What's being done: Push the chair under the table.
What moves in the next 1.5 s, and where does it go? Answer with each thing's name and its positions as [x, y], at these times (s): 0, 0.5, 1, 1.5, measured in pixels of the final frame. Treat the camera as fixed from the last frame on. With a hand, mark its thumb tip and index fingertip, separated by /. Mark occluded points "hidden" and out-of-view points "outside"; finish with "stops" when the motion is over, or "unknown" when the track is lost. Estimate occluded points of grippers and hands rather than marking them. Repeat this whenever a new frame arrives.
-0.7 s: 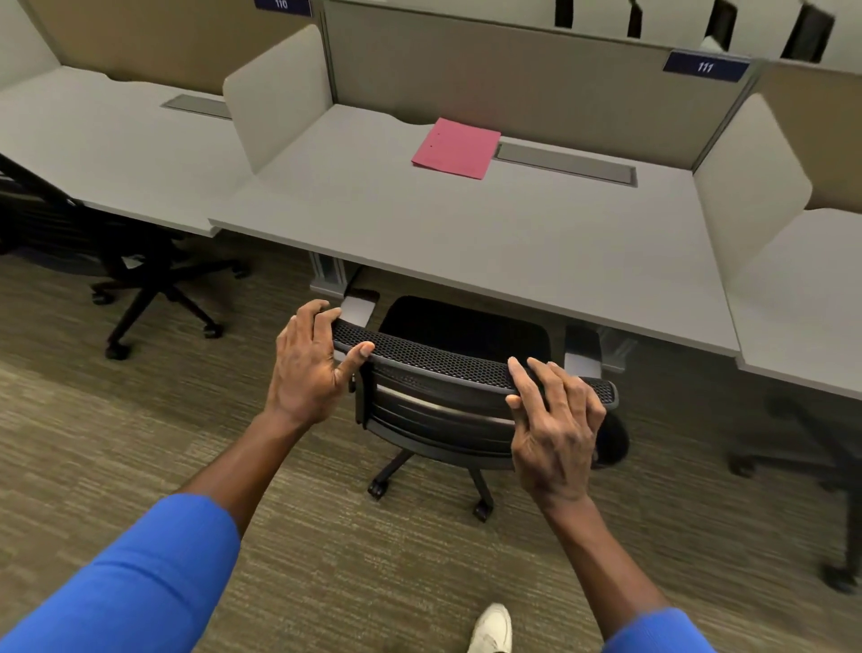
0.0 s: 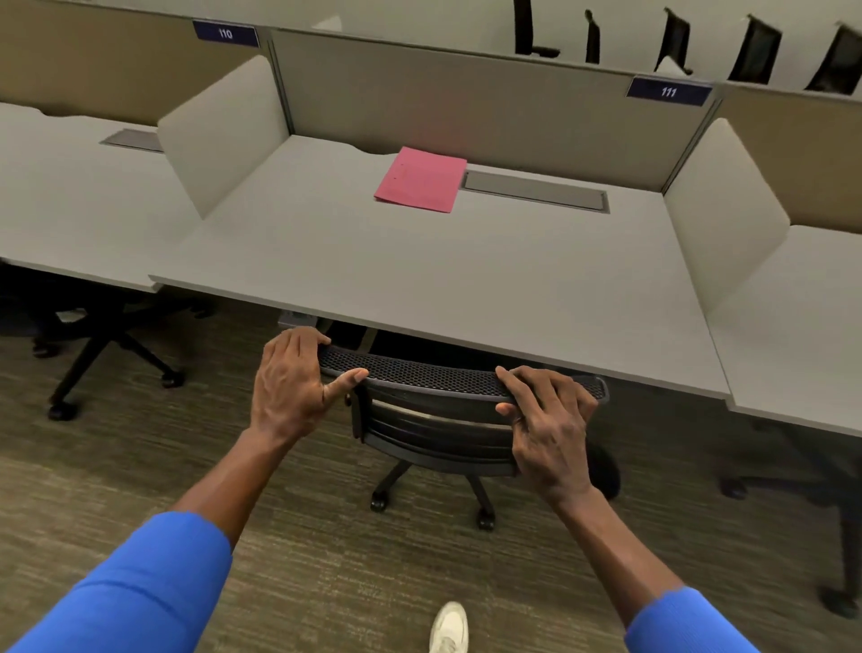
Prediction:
black mesh-back office chair: [444, 417] [440, 359] [420, 343] [417, 349]
left hand: [359, 367]/[324, 349] [364, 314]/[335, 299] [353, 298]/[329, 286] [354, 297]/[331, 286]
right hand: [513, 402]/[512, 366] [495, 350]/[496, 316] [481, 336]/[484, 308] [475, 332]/[490, 310]

